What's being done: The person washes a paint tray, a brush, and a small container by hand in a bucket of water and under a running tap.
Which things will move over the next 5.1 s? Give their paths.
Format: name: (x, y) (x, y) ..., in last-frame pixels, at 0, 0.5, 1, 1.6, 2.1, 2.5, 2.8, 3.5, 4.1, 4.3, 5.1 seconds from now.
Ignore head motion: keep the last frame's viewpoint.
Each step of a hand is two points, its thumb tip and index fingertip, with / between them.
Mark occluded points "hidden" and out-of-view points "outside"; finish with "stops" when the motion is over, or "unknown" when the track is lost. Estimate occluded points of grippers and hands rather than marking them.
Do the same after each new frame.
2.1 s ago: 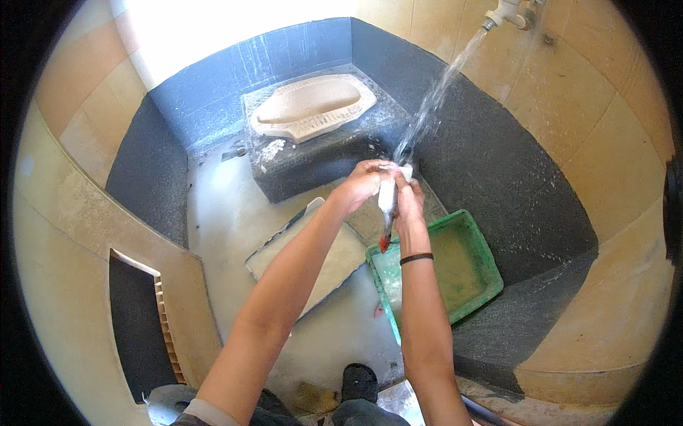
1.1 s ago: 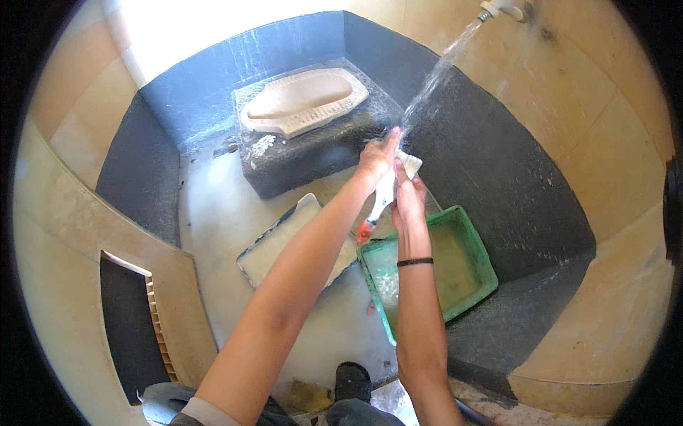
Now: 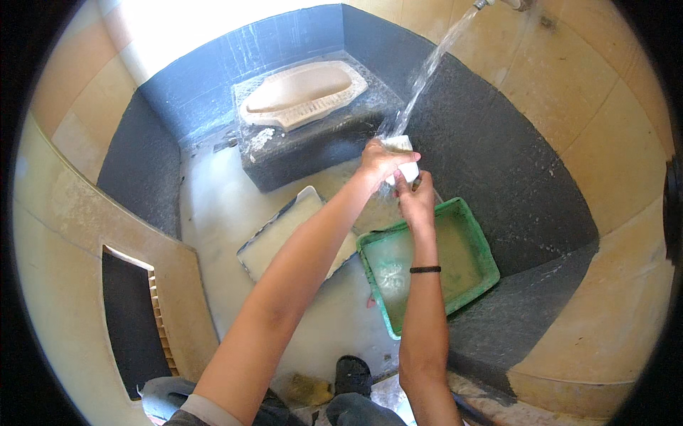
white paint brush with red-tipped handle: (401, 170) (350, 198) (306, 227) (331, 234) (309, 213) (322, 203) (390, 151) (371, 138) (368, 156) (358, 156) (367, 158)
left hand: (414, 150)/(402, 152) (338, 152)/(344, 176) (291, 179)/(290, 205) (245, 248)/(238, 245) (277, 192)/(302, 197) (284, 169)/(297, 178) (289, 182)/(300, 193) (362, 141)/(366, 164) (365, 167)/(351, 168) (349, 166)/(345, 156) (343, 187)/(365, 158)
right hand: (393, 173)/(405, 176) (351, 208)/(365, 213) (303, 226)/(319, 227) (334, 239)/(346, 233) (301, 210)/(316, 205) (320, 194)/(324, 193) (386, 146)/(382, 144) (374, 133)/(366, 138) (387, 123)/(387, 140) (368, 125)/(365, 133) (390, 126)/(370, 124)

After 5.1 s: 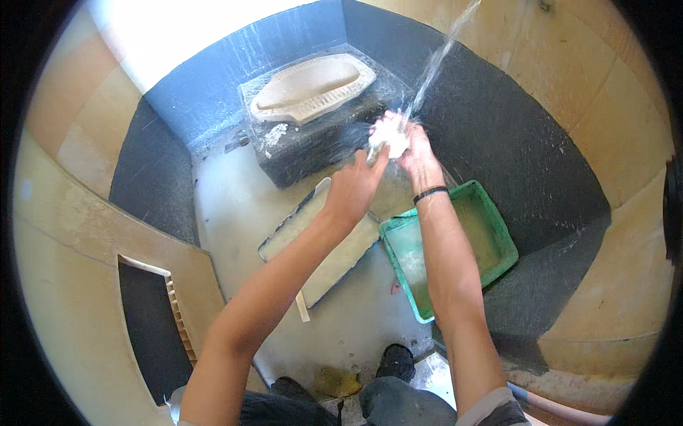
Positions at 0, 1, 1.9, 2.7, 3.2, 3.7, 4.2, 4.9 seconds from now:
white paint brush with red-tipped handle: (385, 145) (391, 157) (382, 196) (402, 225) hidden outside hidden hidden
flat wooden stir stick: (301, 304) (301, 304) (306, 314) (287, 277) hidden hidden hidden (286, 282)
left hand: (364, 174)/(385, 145) (386, 166)/(385, 172) (300, 278)/(287, 273) (333, 289)/(326, 273) (314, 284)/(311, 280) (315, 282)/(309, 275) (321, 283)/(321, 277) (302, 295)/(291, 291)
right hand: (405, 113)/(385, 112) (409, 116)/(400, 125) (368, 214)/(376, 206) (405, 222)/(402, 237) unknown

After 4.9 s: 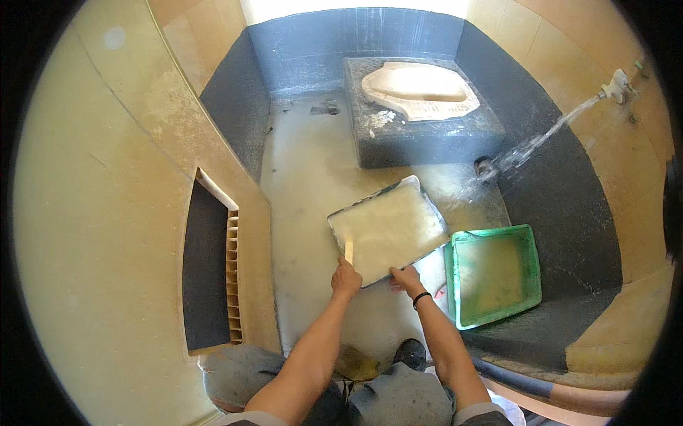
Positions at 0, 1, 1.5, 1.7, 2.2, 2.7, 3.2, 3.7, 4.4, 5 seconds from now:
blue paint-stained tray: (388, 230) (418, 206) (437, 173) (438, 205) (469, 223) (481, 232) (471, 236) (466, 232) (456, 185) (427, 197)
flat wooden stir stick: (349, 256) (337, 205) (363, 205) (379, 194) (478, 185) (485, 201) (485, 213) (485, 205) (407, 190) (377, 261)
left hand: (352, 273)/(342, 266) (342, 219)/(336, 217) (364, 216)/(371, 215) (379, 205)/(386, 206) (480, 170)/(479, 170) (491, 175)/(491, 183) (483, 179)/(484, 180) (482, 160)/(487, 177) (420, 197)/(397, 193) (377, 185)/(374, 189)
right hand: (388, 267)/(392, 277) (425, 204)/(445, 207) (448, 204)/(470, 196) (461, 216)/(471, 220) (471, 244)/(478, 250) (484, 253)/(489, 260) (474, 256)/(480, 264) (473, 255)/(479, 260) (466, 219)/(467, 217) (497, 213)/(471, 223)

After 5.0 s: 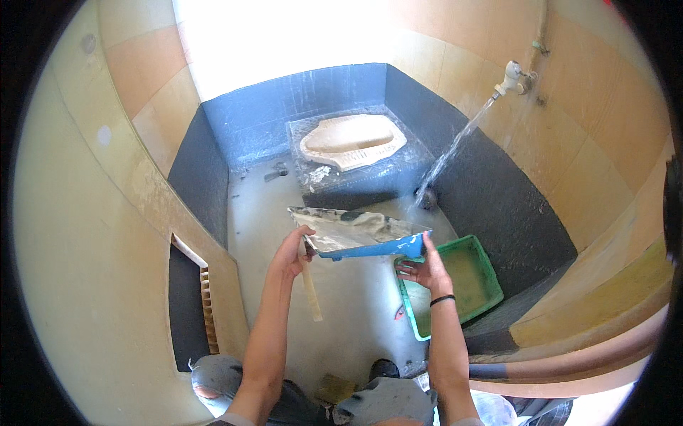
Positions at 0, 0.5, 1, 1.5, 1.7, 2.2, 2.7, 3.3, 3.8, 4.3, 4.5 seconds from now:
blue paint-stained tray: (359, 233) (409, 232) (383, 243) (364, 236) (358, 244) (360, 236) (388, 264) (391, 260) stops
flat wooden stir stick: (311, 288) (320, 303) (345, 336) (330, 328) (316, 317) (337, 303) (372, 338) (374, 335) (373, 338) (375, 330) (369, 331)
left hand: (312, 230)/(311, 234) (338, 256)/(333, 266) (353, 293)/(354, 302) (326, 283)/(330, 289) (318, 274)/(318, 279) (345, 270)/(343, 260) (381, 302)/(374, 294) (381, 301)/(371, 287) (377, 297)/(367, 284) (378, 294)/(369, 282) (373, 290)/(365, 277)
right hand: (429, 233)/(414, 247) (438, 224)/(461, 236) (369, 260)/(411, 245) (395, 253)/(415, 240) (415, 248)/(409, 249) (411, 236)/(423, 220) (374, 238)/(395, 237) (384, 234)/(399, 233) (398, 249)/(417, 254) (401, 245)/(416, 242) (435, 259)/(443, 257)

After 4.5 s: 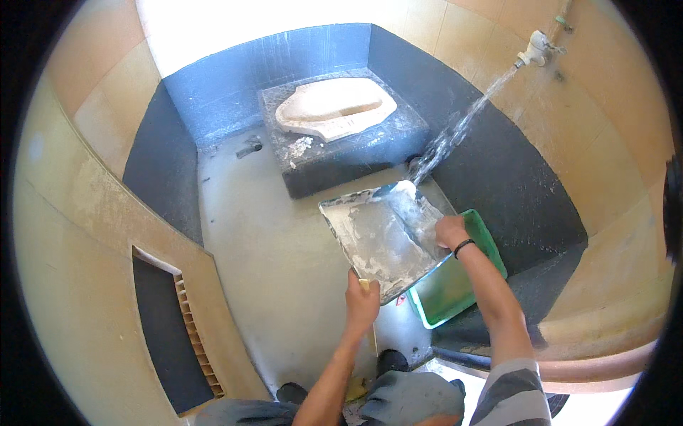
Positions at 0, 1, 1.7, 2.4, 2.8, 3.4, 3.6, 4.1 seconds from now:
blue paint-stained tray: (384, 239) (395, 242) (406, 242) (357, 228) (352, 240) (354, 238) (347, 222) (364, 215)
flat wooden stir stick: (372, 328) (370, 297) (383, 295) (358, 313) (331, 314) (363, 333) (363, 320) (313, 282)
left hand: (371, 282)/(360, 267) (378, 284)/(364, 268) (391, 288)/(377, 278) (350, 271)/(337, 258) (316, 269)/(324, 260) (340, 293)/(352, 291) (329, 283)/(341, 287) (301, 231)/(298, 233)
right hand: (430, 237)/(438, 233) (392, 213)/(402, 215) (404, 223)/(409, 215) (378, 229)/(404, 235) (401, 203)/(414, 208) (320, 215)/(341, 194) (323, 227)/(335, 202) (434, 218)/(441, 213)

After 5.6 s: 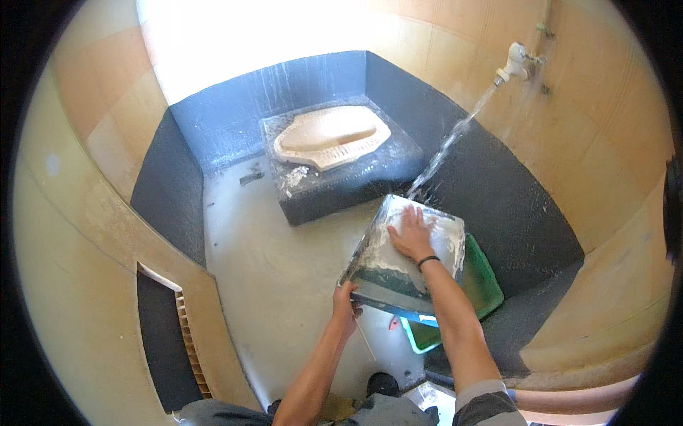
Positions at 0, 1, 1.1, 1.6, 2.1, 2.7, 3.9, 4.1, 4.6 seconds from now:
blue paint-stained tray: (406, 260) (382, 246) (385, 244) (378, 242) (380, 246) (363, 252) (303, 198) (289, 211) (288, 207)
flat wooden stir stick: (364, 335) (350, 324) (358, 323) (355, 322) (346, 330) (344, 325) (229, 196) (210, 247) (207, 246)
left hand: (354, 284)/(355, 286) (335, 275)/(332, 262) (339, 271)/(334, 258) (328, 278)/(325, 266) (326, 290)/(328, 286) (308, 279)/(313, 274) (238, 184)/(221, 157) (205, 175)/(200, 167) (194, 172)/(200, 171)
right hand: (388, 229)/(407, 208) (388, 231)/(404, 215) (380, 232)/(404, 217) (383, 228)/(407, 217) (377, 203)/(409, 199) (377, 237)/(398, 220) (526, 66)/(544, 64) (529, 57)/(540, 60) (500, 62)/(510, 56)

